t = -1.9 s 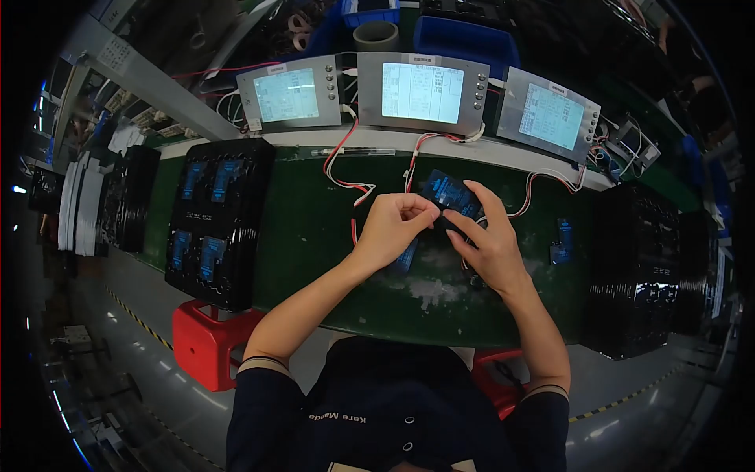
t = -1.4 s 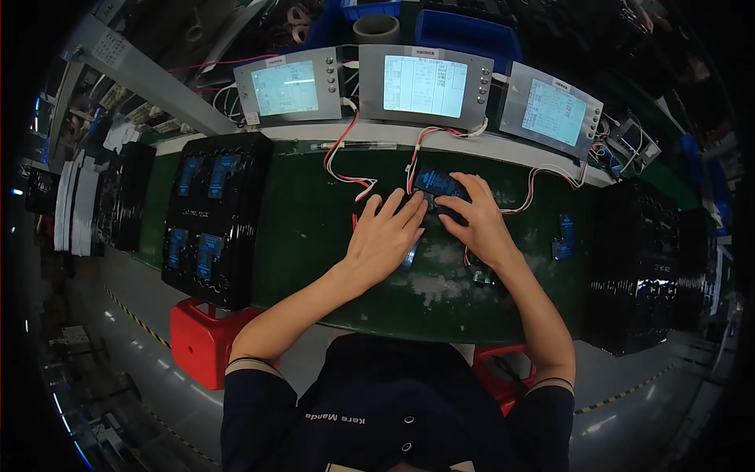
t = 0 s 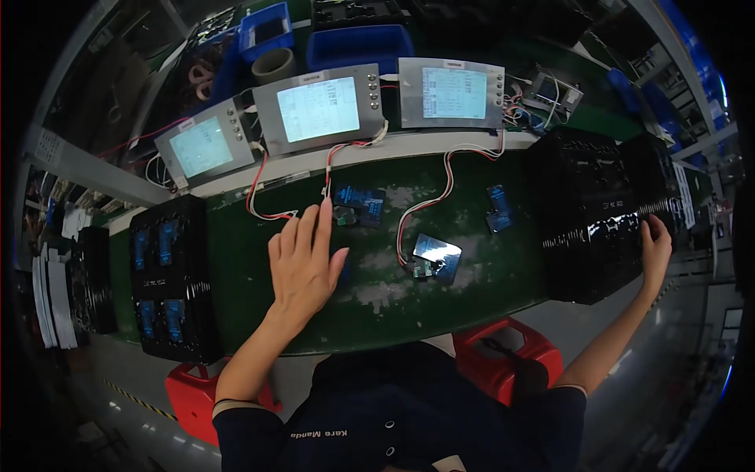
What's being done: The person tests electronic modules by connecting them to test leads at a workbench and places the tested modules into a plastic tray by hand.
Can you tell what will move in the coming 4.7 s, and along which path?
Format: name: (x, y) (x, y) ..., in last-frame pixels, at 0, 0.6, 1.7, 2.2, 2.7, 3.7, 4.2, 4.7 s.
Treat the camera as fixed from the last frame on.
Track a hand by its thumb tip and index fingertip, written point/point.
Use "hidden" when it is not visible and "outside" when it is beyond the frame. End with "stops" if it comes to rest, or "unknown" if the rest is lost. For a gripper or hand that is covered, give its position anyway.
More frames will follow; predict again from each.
black plastic tray: (599, 210) (627, 186) (165, 283) (155, 292) stops
blue-film electronic module: hidden hidden hidden (589, 170) (589, 170) (602, 151) (450, 159) (381, 208)
left hand: (336, 252)/(328, 204) (350, 292)/(345, 252) (125, 312)/(125, 302) (253, 283)/(248, 270) (260, 274)/(260, 266) (266, 273)/(263, 266) (275, 277)/(272, 268) (292, 284)/(288, 280)
right hand: (643, 223)/(648, 217) (673, 230)/(673, 210) (425, 248)/(420, 217) (613, 176)/(609, 180) (595, 156)/(605, 172) (595, 166)/(610, 129) (456, 192)/(460, 130) (385, 235)/(379, 184)

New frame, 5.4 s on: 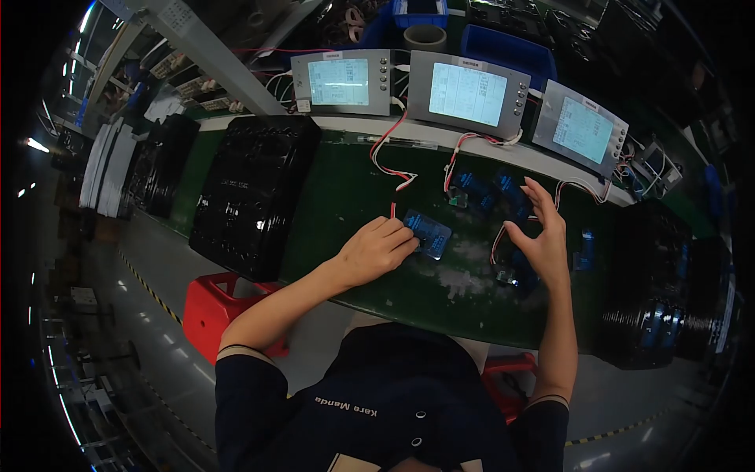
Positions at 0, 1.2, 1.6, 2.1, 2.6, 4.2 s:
blue-film electronic module: (427, 234) (440, 228) (260, 142) (269, 152) stops
blue-film electronic module: (514, 196) (519, 196) (522, 193) (519, 194) (452, 228) (427, 230)
left hand: (402, 250)/(413, 241) (441, 249)/(444, 226) (258, 121)/(262, 124) (258, 136)/(250, 125) (437, 237)/(439, 237) unknown
right hand: (508, 225)/(527, 178) (513, 224)/(534, 175) (518, 224)/(538, 176) (514, 224)/(534, 176) (452, 261)/(466, 213) (427, 262)/(423, 244)

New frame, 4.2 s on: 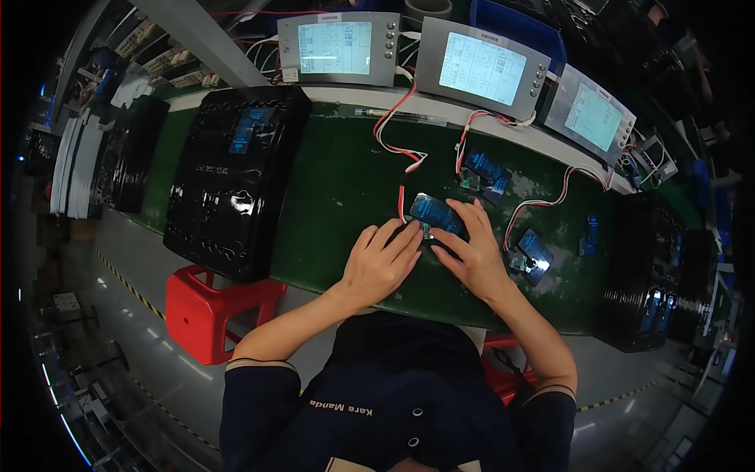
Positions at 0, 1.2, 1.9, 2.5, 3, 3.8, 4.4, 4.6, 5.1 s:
blue-film electronic module: (533, 256) (533, 256) (533, 256) (533, 256) (533, 256) (533, 256) (541, 264) (541, 263) (296, 115)
blue-film electronic module: (652, 312) (652, 312) (652, 312) (652, 312) (662, 311) (562, 198) (568, 200) (573, 199) (582, 196)
right hand: (439, 250)/(436, 231) (437, 251)/(436, 231) (659, 285)/(662, 281) (663, 306)/(657, 320) (651, 324)/(675, 304) (565, 222)/(573, 186) (570, 224)/(580, 188) (574, 223)/(585, 188) (588, 221)/(591, 188)

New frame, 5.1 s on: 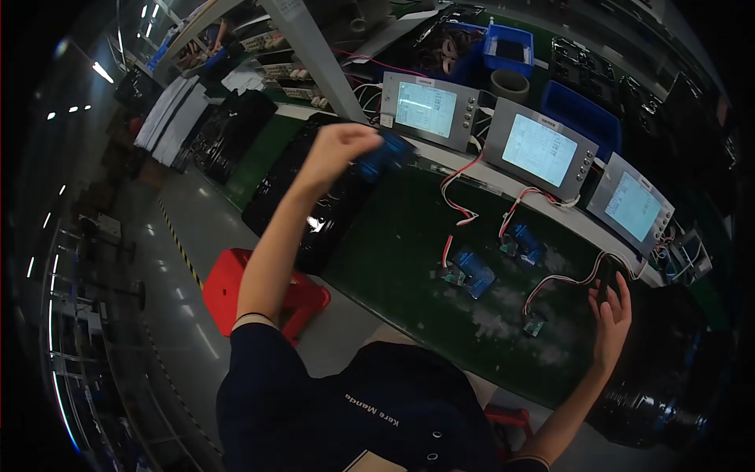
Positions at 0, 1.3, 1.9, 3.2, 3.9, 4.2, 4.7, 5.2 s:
blue-film electronic module: (383, 156) (309, 141) stops
blue-film electronic module: (605, 278) (548, 311) (560, 322) (547, 327) stops
blue-film electronic module: (666, 411) (666, 411) (666, 411) (666, 411) (666, 411) (668, 414) (675, 415) (619, 260)
left hand: (378, 142)/(378, 144) (538, 318)/(536, 318) (523, 332)/(535, 322) (516, 350)/(529, 328) (499, 335)/(530, 310) (485, 317)/(512, 290) (501, 249)/(513, 241) (500, 251)/(503, 249)
right hand: (604, 301)/(616, 272) (534, 337)/(566, 308) (543, 350)/(553, 335) (587, 374)/(607, 357) (678, 414)/(663, 432) (678, 411)/(664, 429) (664, 423)/(685, 414) (618, 287)/(630, 257)

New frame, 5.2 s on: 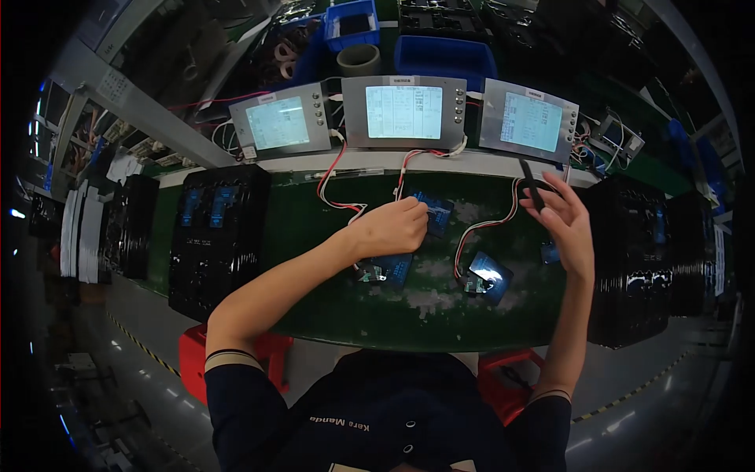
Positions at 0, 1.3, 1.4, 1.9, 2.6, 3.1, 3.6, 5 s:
blue-film electronic module: (433, 214) (172, 276) (179, 274) stops
blue-film electronic module: (531, 186) (505, 194) (498, 194) (438, 211) (445, 211) (429, 206) stops
left hand: (404, 228)/(406, 225) (163, 261)/(166, 262) (170, 262)/(173, 263) (376, 225)/(382, 224) (426, 231)/(428, 229) (408, 250)/(411, 222) unknown
right hand: (543, 212)/(545, 175) (530, 208)/(518, 176) (524, 208)/(514, 176) (448, 244)/(457, 191) (449, 246)/(443, 225) (434, 237)/(430, 220) (433, 237)/(429, 220) (670, 232)/(672, 238)

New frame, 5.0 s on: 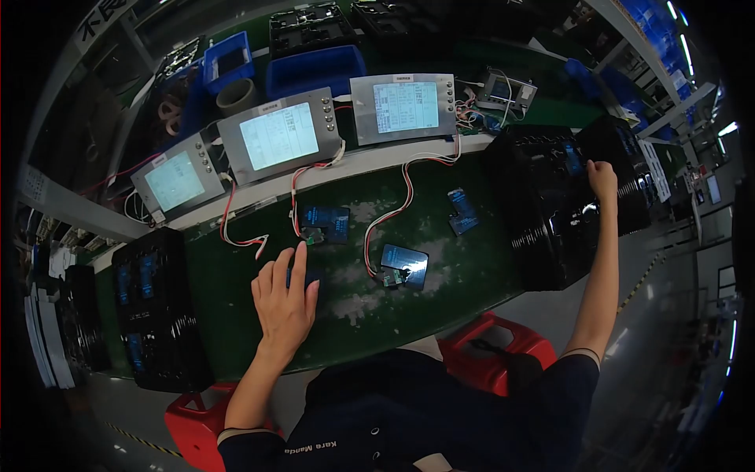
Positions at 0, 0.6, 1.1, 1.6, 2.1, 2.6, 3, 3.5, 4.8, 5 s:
blue-film electronic module: (304, 283) (304, 283) (304, 283) (301, 283) (316, 285) (157, 336) (162, 350) stops
blue-film electronic module: (573, 160) (574, 151) (561, 153) (337, 227) (349, 220) (347, 230) (329, 243) (295, 274) (291, 282) (292, 282)
left hand: (310, 285)/(301, 246) (278, 304)/(270, 277) (290, 308)/(292, 298) (291, 311)/(286, 306) (312, 297)/(299, 258) (144, 321)/(149, 319) (138, 330)/(137, 327) (301, 283)/(305, 283) (293, 319)/(287, 301) (294, 319)/(286, 301)
right hand: (588, 161)/(592, 166) (573, 164)/(580, 141) (555, 153)/(563, 122) (371, 237)/(356, 196) (378, 231)/(366, 189) (386, 234)/(371, 191) (367, 249)/(354, 198) (324, 297)/(303, 255) (317, 305)/(301, 291) (317, 306)/(302, 292)

